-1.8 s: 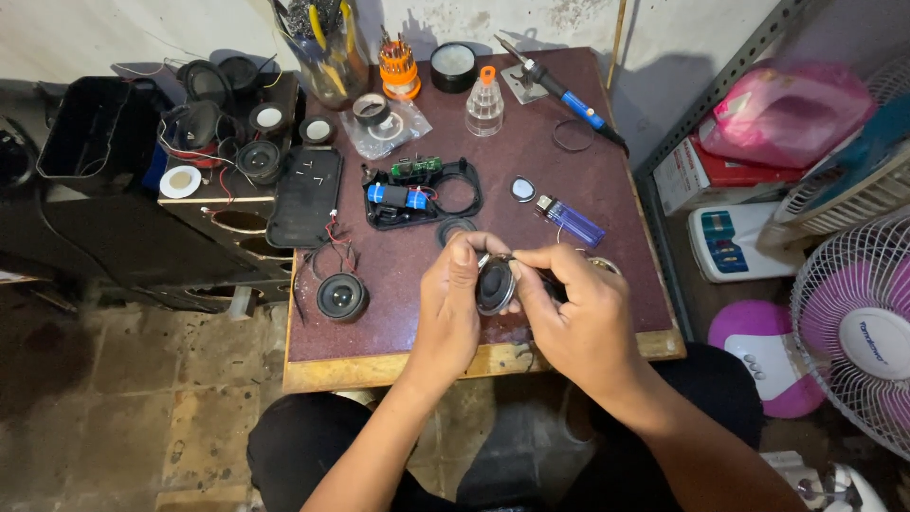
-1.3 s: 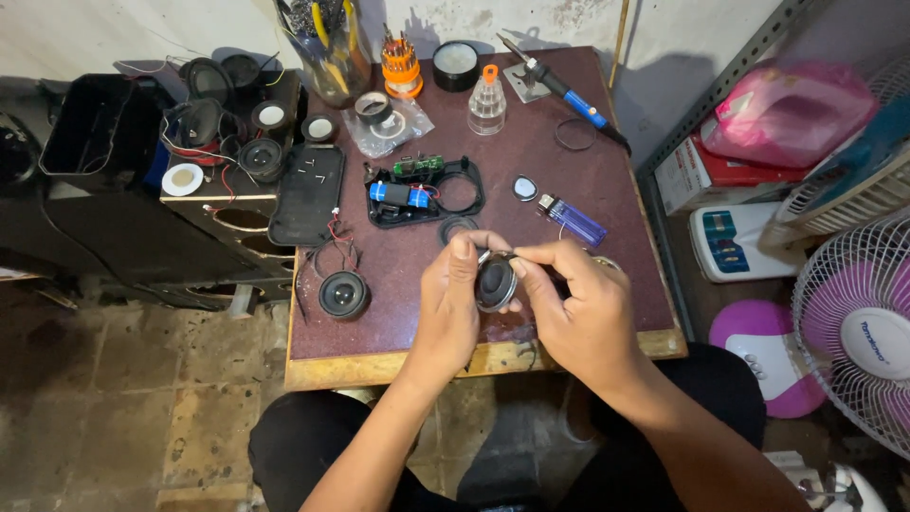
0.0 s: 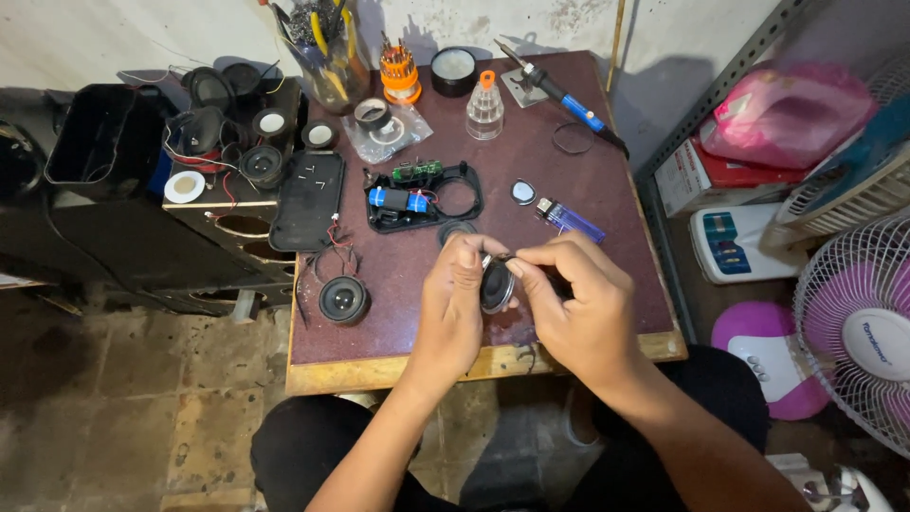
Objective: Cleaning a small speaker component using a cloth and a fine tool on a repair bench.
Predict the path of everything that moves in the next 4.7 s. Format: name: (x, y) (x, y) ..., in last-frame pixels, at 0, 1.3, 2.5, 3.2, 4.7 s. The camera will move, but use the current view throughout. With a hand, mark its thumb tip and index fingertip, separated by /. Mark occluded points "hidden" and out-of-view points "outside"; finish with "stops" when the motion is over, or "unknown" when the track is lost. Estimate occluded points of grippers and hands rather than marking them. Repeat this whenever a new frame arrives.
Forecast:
small round speaker driver with a bare metal rim: (495, 284) (489, 280) (496, 282) (497, 285) (465, 287)
left hand: (464, 245)/(508, 254) (447, 231)/(511, 251) (458, 239)/(512, 254) (463, 238)/(514, 257) (404, 231)/(487, 240)
right hand: (517, 253)/(518, 252) (514, 253)/(513, 251) (523, 259)/(525, 261) (521, 260)/(526, 262) (535, 258)/(532, 263)

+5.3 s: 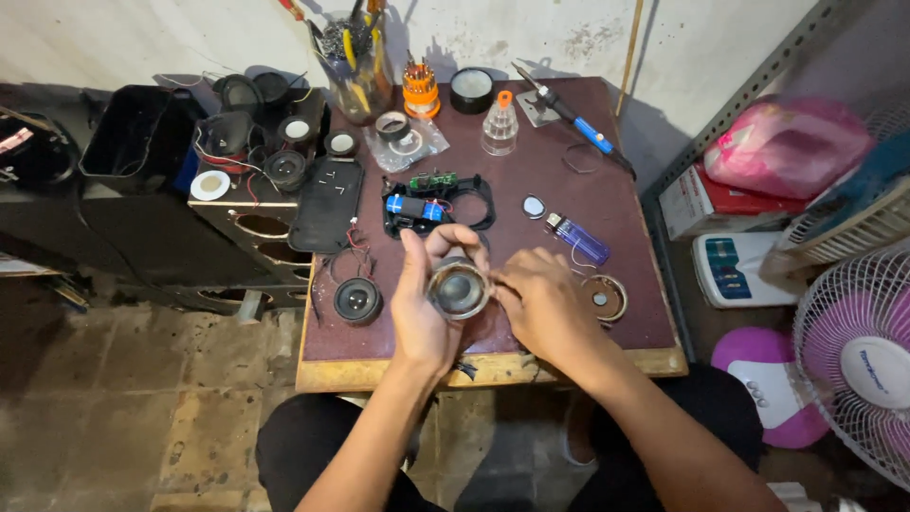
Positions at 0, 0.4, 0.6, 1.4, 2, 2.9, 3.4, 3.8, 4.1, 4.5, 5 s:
small round speaker driver with a bare metal rim: (456, 289) (465, 286) (471, 283) (523, 271) (539, 288) (537, 300) (527, 300) (524, 309) (520, 314) (520, 307) (521, 305)
left hand: (398, 233)/(469, 237) (386, 241)/(469, 231) (388, 251)/(472, 228) (510, 260)/(498, 254) (507, 270)/(516, 265) (515, 282)/(516, 275) (508, 286)/(507, 279) (502, 293)/(500, 290) (499, 294)/(496, 293) (493, 292)/(492, 290) (497, 281)/(506, 275)
right hand: (499, 290)/(497, 287) (476, 312)/(485, 254) (471, 314)/(480, 245) (522, 293)/(517, 240) (551, 320)/(537, 257) (540, 320)/(522, 273) (524, 323)/(519, 280) (521, 331)/(516, 290) (518, 334)/(514, 291) (520, 334)/(518, 281) (530, 332)/(524, 279)

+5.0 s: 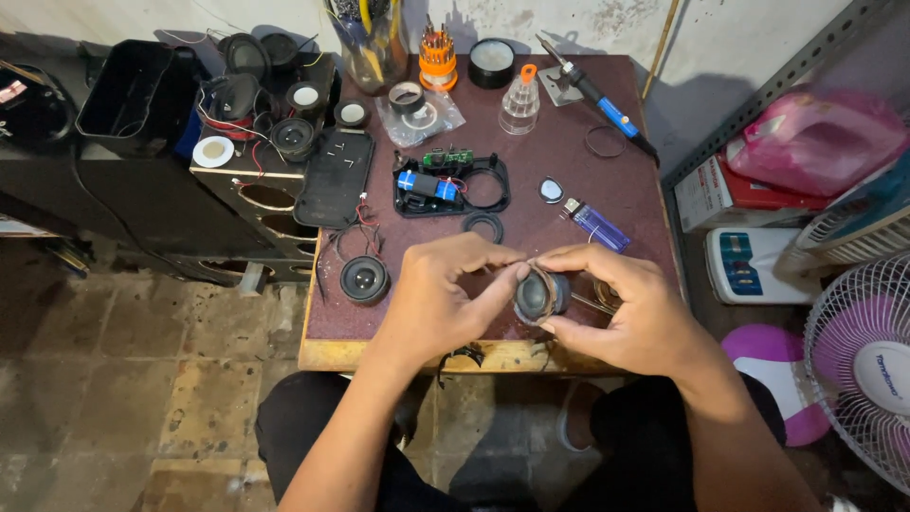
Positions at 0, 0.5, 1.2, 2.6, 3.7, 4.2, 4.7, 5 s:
small round speaker driver with a bare metal rim: (539, 294) (538, 294) (538, 288) (543, 288) (547, 284) (544, 285) (542, 279) (535, 276)
right hand: (545, 323)/(543, 267) (543, 325)/(542, 267) (544, 317)/(543, 261) (549, 318)/(549, 263) (552, 315)/(551, 258) (549, 313)/(549, 259) (539, 292)/(534, 262) (530, 290)/(524, 269)

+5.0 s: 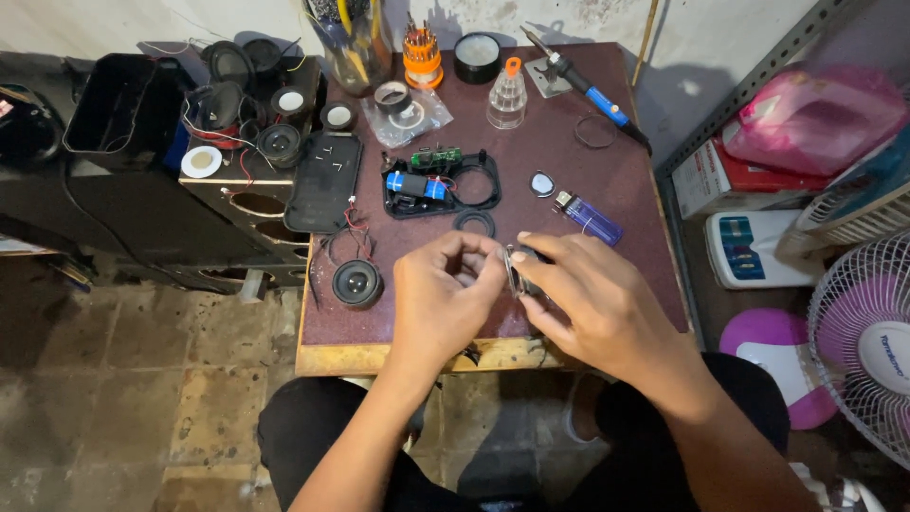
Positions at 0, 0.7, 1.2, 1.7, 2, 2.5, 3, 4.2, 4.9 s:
small round speaker driver with a bare metal rim: (523, 273) (522, 282) (527, 280) (552, 264) (569, 271) (572, 280) (543, 290) stops
left hand: (492, 257)/(498, 257) (490, 263)/(494, 267) (495, 266)/(498, 268) (481, 260)/(486, 277) (475, 265)/(477, 291) (495, 262)/(485, 266) (511, 269)/(514, 273) (507, 267)/(510, 267) (513, 276)/(513, 276)
right hand: (518, 288)/(510, 267) (522, 300)/(522, 259) (533, 308)/(531, 254) (557, 298)/(557, 233) (577, 308)/(576, 237) (580, 320)/(576, 246) (555, 325)/(551, 260) (549, 313)/(542, 259) (550, 316)/(543, 262)

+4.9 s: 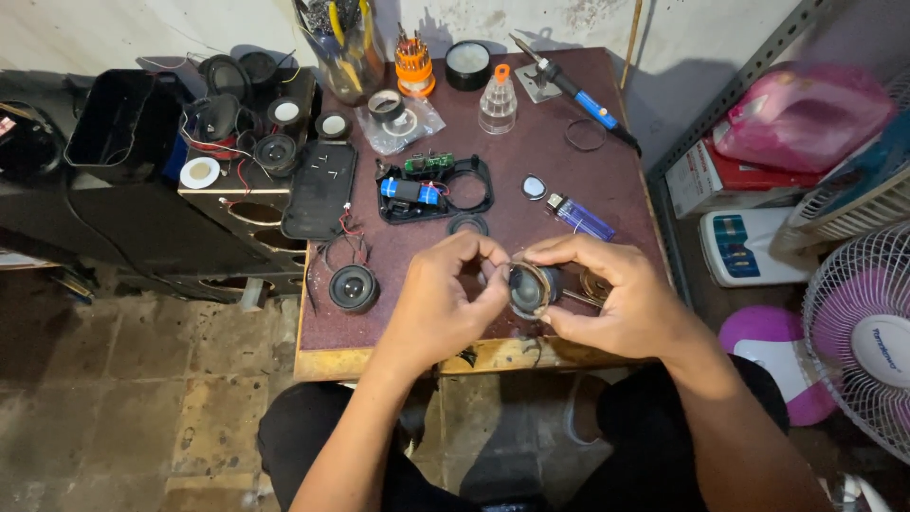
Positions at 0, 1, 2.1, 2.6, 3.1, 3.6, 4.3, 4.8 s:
small round speaker driver with a bare metal rim: (530, 289) (535, 285) (525, 273) (518, 275) (522, 281) (520, 282) (522, 279) (563, 231)
left hand: (504, 277)/(504, 277) (510, 266)/(512, 265) (496, 255)/(498, 254) (492, 259)/(491, 264) (491, 263)/(487, 272) (490, 264)/(488, 275) (490, 266)/(489, 272) (476, 255)/(481, 265)
right hand: (541, 315)/(533, 262) (547, 311)/(539, 258) (528, 289)/(517, 257) (513, 293)/(507, 266) (522, 296)/(514, 266) (522, 297)/(518, 261) (529, 301)/(524, 253) (565, 262)/(583, 201)

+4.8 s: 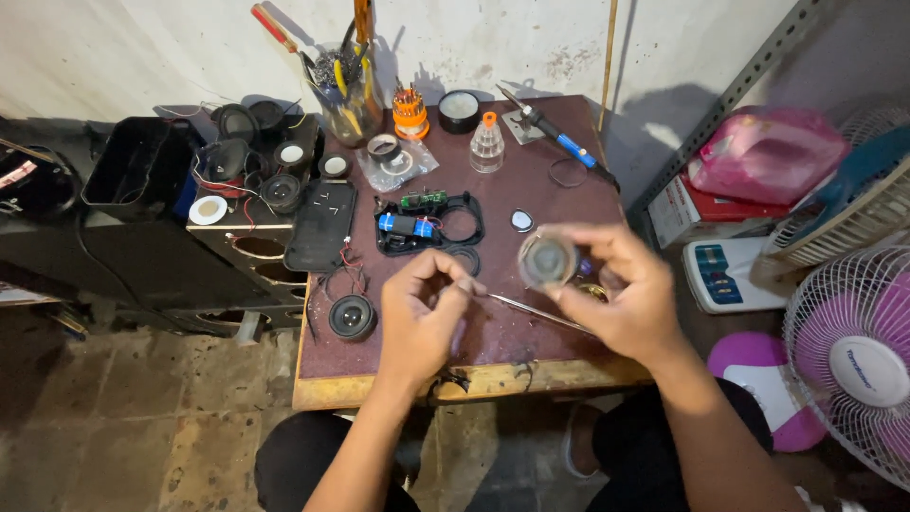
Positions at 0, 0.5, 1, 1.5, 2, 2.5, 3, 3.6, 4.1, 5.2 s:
small round speaker driver with a bare metal rim: (547, 259) (631, 204) (567, 258) (523, 309) (527, 308) (535, 302) (525, 300) (502, 291) (488, 309) (489, 307)
left hand: (468, 282)/(473, 290) (451, 281)/(470, 291) (489, 277)/(492, 275) (507, 292)/(501, 291) (498, 301)/(502, 295) (495, 288)/(499, 282) (493, 297)/(500, 279) (448, 276)/(505, 250) (444, 271)/(487, 275) (457, 263)/(501, 277)
right hand: (550, 288)/(565, 232) (611, 228)/(650, 181) (558, 289)/(567, 225) (531, 330)/(517, 278) (539, 328)/(522, 280) (545, 330)/(531, 276) (531, 326)/(523, 273) (485, 323)/(537, 293) (518, 309)/(514, 293) (512, 296)/(510, 293)

